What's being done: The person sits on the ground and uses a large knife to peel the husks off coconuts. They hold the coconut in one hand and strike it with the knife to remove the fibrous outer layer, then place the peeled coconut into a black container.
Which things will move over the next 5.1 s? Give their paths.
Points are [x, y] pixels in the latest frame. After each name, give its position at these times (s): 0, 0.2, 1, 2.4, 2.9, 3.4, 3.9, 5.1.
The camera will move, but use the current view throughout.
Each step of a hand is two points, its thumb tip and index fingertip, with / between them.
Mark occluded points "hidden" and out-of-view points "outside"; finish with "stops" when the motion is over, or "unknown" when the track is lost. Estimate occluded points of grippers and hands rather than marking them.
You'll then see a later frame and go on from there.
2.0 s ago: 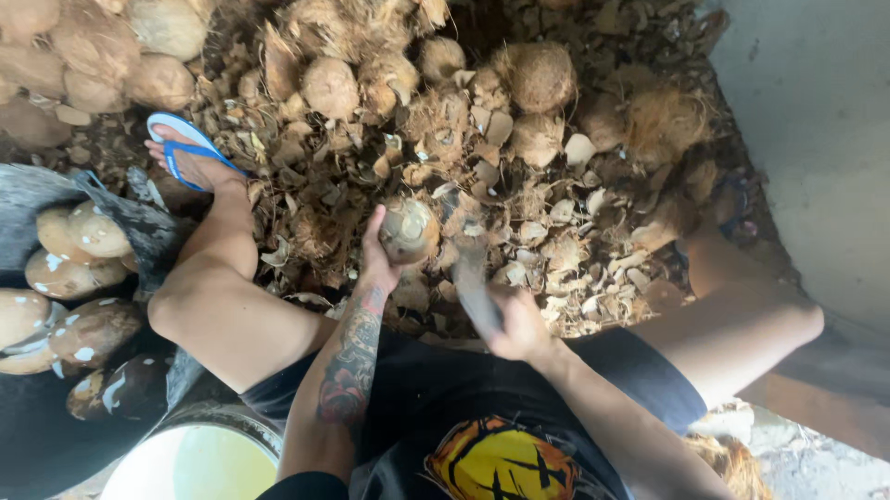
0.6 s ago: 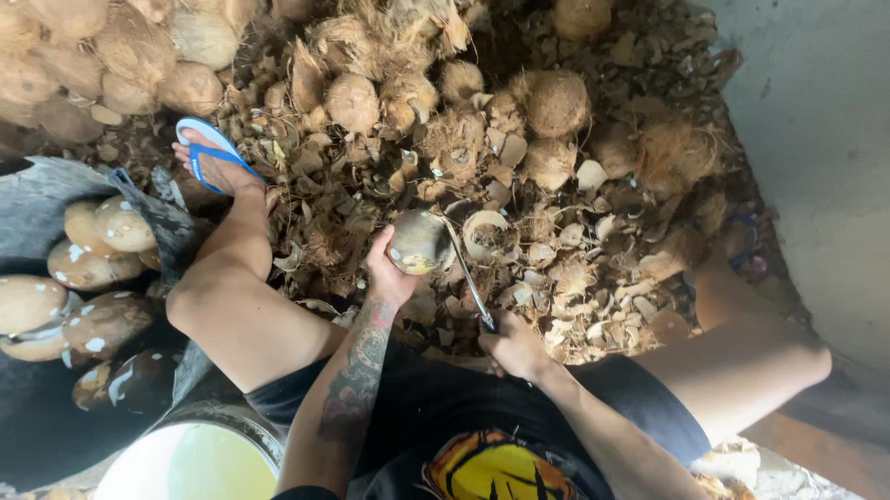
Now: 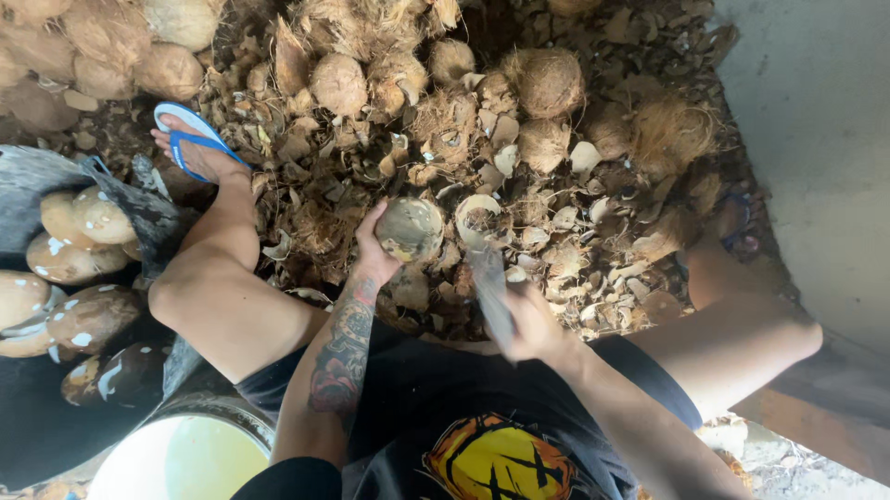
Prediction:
large curved knife: [489, 289] [509, 284] [593, 254] [450, 267] [637, 367] [506, 258] [486, 273] [457, 279]
left hand: [386, 208]/[398, 206] [368, 211]/[405, 197] [397, 214]/[409, 206] [385, 208]/[403, 209] [396, 210]/[403, 217] [372, 207]/[397, 210] [387, 206]/[401, 208] [402, 215]/[410, 205]
right hand: [489, 322]/[491, 334] [500, 310]/[507, 342] [507, 323]/[511, 329] [482, 322]/[486, 319] [499, 314]/[506, 339] [490, 317]/[499, 319] [481, 322]/[492, 348] [474, 349]/[479, 351]

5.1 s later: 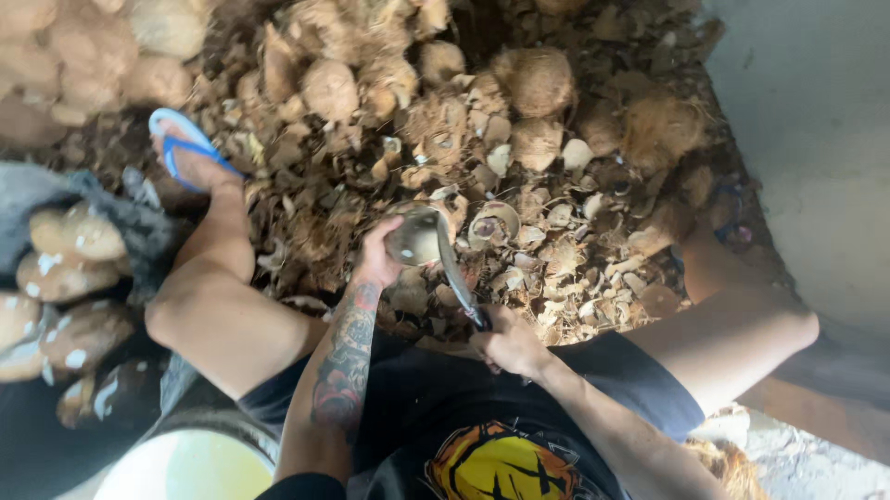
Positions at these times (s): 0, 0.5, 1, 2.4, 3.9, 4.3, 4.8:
smooth brown coconut with white chips: [416, 236] [398, 223] [404, 211] outside outside outside outside
large curved knife: [456, 278] [738, 285] [457, 245] [141, 351] outside [244, 470] [255, 450]
left hand: [399, 214]/[407, 205] [360, 209]/[405, 201] [375, 177]/[403, 179] outside outside outside outside
right hand: [475, 348]/[479, 349] [544, 367]/[557, 368] [471, 309]/[478, 293] [253, 443]/[243, 424] [297, 496]/[301, 495] [304, 438]/[292, 440] [299, 418]/[297, 417]

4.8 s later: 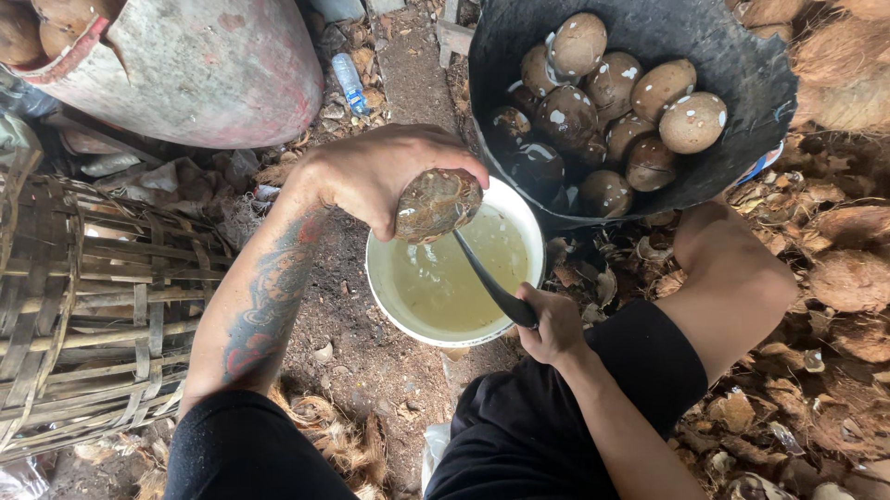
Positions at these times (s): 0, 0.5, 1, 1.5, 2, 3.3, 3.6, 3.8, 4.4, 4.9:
smooth brown coconut with white chips: [437, 204] [445, 210] [434, 99] outside [747, 394] [731, 389] [726, 390] [729, 383] [713, 385] [689, 387]
large curved knife: [487, 278] [494, 278] [690, 258] outside [764, 488] outside outside [690, 468] [702, 447] [673, 429]
left hand: [387, 243]/[490, 179] [394, 245]/[497, 183] [397, 75]/[440, 71] outside [781, 385]/[747, 390] [757, 367]/[757, 382] [755, 358]/[758, 380] [757, 353]/[733, 376] [752, 365]/[725, 373] [730, 366]/[698, 365]
right hand: [521, 313]/[523, 312] [523, 314]/[527, 319] [618, 327]/[630, 319] outside outside outside outside [653, 493]/[673, 485] [645, 477]/[656, 470] [636, 481]/[656, 466]

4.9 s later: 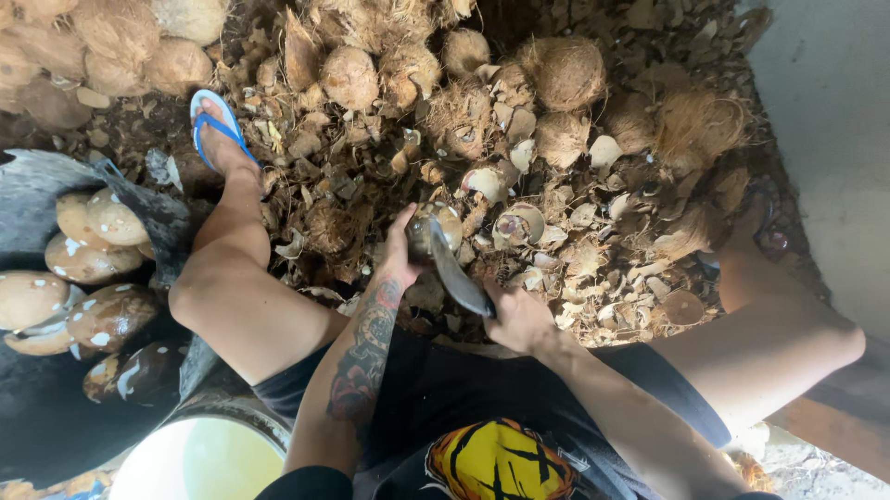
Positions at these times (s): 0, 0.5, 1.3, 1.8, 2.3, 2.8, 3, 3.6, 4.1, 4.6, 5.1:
smooth brown coconut with white chips: [434, 232] [430, 222] [429, 219] [423, 216] [420, 221] [428, 234] [422, 246] [424, 250] [414, 229] [428, 228] [426, 234]
large curved knife: [455, 274] [465, 272] [460, 266] [491, 240] [502, 244] [503, 252] [506, 254] [516, 279] [533, 233] [500, 265] [465, 261]
left hand: [413, 202]/[420, 213] [410, 189]/[422, 203] [407, 197]/[416, 201] [395, 194]/[416, 202] [384, 192]/[412, 199] [400, 210]/[415, 201] [391, 205]/[421, 208] [399, 216]/[419, 217] [362, 201]/[422, 188] [402, 207]/[424, 206] [400, 211]/[414, 207]
right hand: [491, 323]/[486, 294] [499, 317]/[500, 290] [485, 315]/[489, 294] [484, 300]/[489, 285] [496, 300]/[504, 291] [509, 306]/[511, 293] [512, 310]/[511, 286] [509, 323]/[513, 300] [521, 291]/[525, 292] [500, 315]/[501, 296] [490, 308]/[491, 288]

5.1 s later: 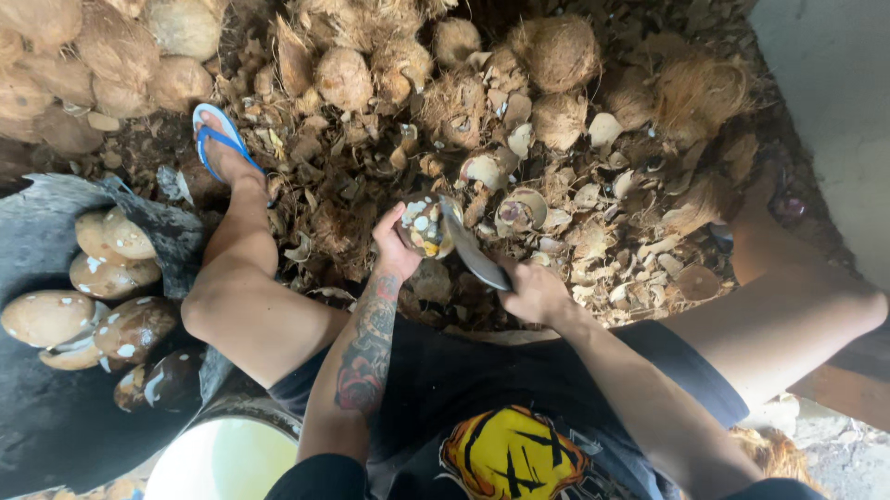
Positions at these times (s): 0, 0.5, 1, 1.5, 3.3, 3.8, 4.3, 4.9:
smooth brown coconut with white chips: [428, 226] [396, 225] [382, 205] [39, 260] hidden [41, 277] stops
large curved knife: [470, 250] [459, 227] [459, 235] [459, 235] [459, 235] [478, 239] [635, 179] [529, 240]
round fibrous brown coconut: [343, 79] [343, 79] [343, 79] [343, 79] [348, 100] [326, 89] [408, 207] [417, 218]
left hand: [401, 206]/[415, 201] [373, 203]/[375, 210] [359, 179]/[362, 184] outside/[18, 259] [316, 96]/[317, 101] [289, 74]/[329, 84] [359, 188]/[388, 176] [369, 205]/[396, 208]
right hand: [499, 295]/[499, 275] [490, 261]/[492, 233] [428, 208]/[423, 198] [92, 231]/[61, 203] [536, 314]/[538, 285] [520, 303]/[510, 291] [525, 293]/[533, 297] [491, 309]/[497, 323]

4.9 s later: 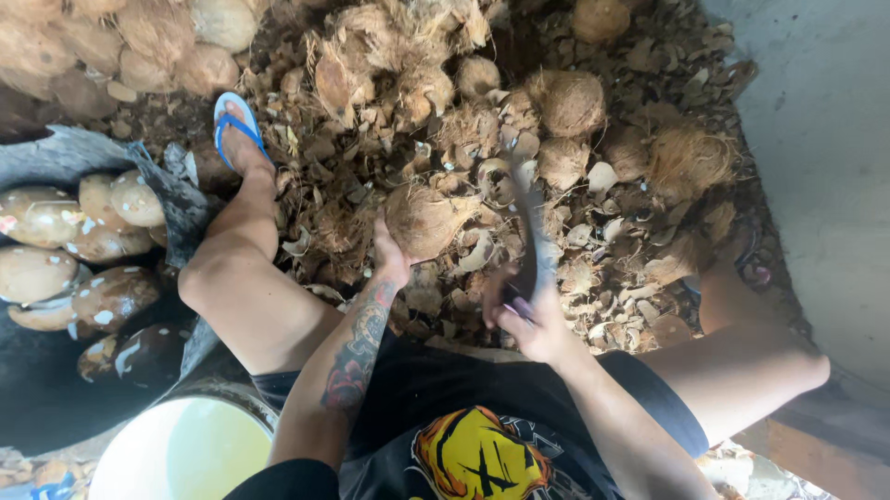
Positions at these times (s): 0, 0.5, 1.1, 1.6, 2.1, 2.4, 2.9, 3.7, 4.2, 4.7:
large curved knife: [533, 243] [536, 250] [578, 209] [562, 191] [628, 84] [617, 87] [517, 29] [468, 119] [673, 356] [658, 392]
round fibrous brown coconut: [421, 222] [423, 225] [459, 235] [460, 255] [486, 240] [499, 233] [383, 199] [402, 213] [411, 234] [414, 236]
tuft of coconut husk: [464, 207] [467, 204] [515, 237] [504, 250] [550, 186] [682, 69] [406, 38] [347, 119] stops
left hand: [378, 203]/[401, 212] [376, 216]/[398, 216] [420, 215]/[445, 215] [478, 228]/[492, 220] [509, 239]/[537, 212] [453, 232]/[495, 192] [345, 176]/[379, 178] [361, 179]/[385, 177] [378, 207]/[407, 206] [389, 219]/[401, 215]
right hand: [486, 307]/[490, 320] [490, 306]/[490, 319] [496, 258]/[519, 212] [488, 263]/[502, 245] [553, 183]/[558, 171] [709, 69]/[709, 69] [457, 72]/[467, 58] [448, 175]/[458, 173] [508, 342]/[510, 348] [496, 352]/[502, 358]

